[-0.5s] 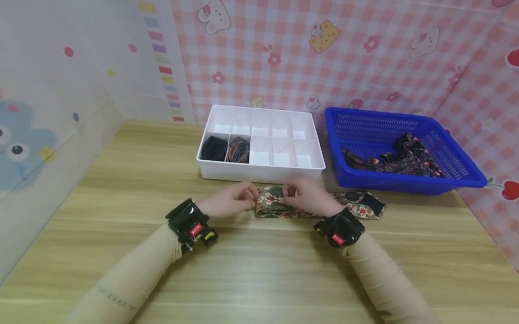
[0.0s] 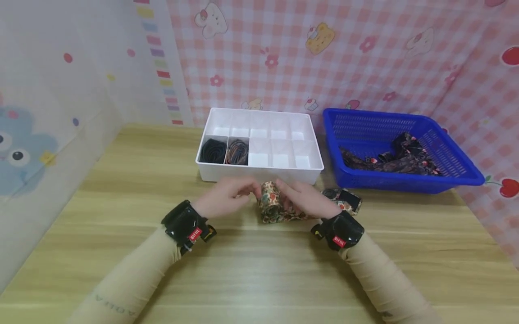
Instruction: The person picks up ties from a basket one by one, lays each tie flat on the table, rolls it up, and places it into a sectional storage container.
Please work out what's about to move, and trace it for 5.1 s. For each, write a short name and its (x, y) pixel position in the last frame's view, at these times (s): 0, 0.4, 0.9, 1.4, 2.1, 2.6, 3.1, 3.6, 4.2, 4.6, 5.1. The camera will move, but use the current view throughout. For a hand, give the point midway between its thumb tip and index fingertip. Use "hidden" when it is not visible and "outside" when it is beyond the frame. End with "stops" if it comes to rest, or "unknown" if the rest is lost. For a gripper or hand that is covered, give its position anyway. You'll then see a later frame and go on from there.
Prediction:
cream, green and red patterned tie: (274, 203) (299, 207) (286, 205) (271, 204) (302, 201) (292, 201) (266, 209) (266, 212) (260, 216) (254, 226) (258, 186)
left hand: (257, 195) (285, 205) (267, 201) (248, 200) (288, 201) (275, 200) (256, 213) (265, 202) (270, 202) (265, 219) (274, 179)
right hand: (278, 193) (302, 195) (294, 200) (278, 196) (309, 193) (305, 198) (278, 202) (283, 208) (273, 212) (289, 186) (304, 177)

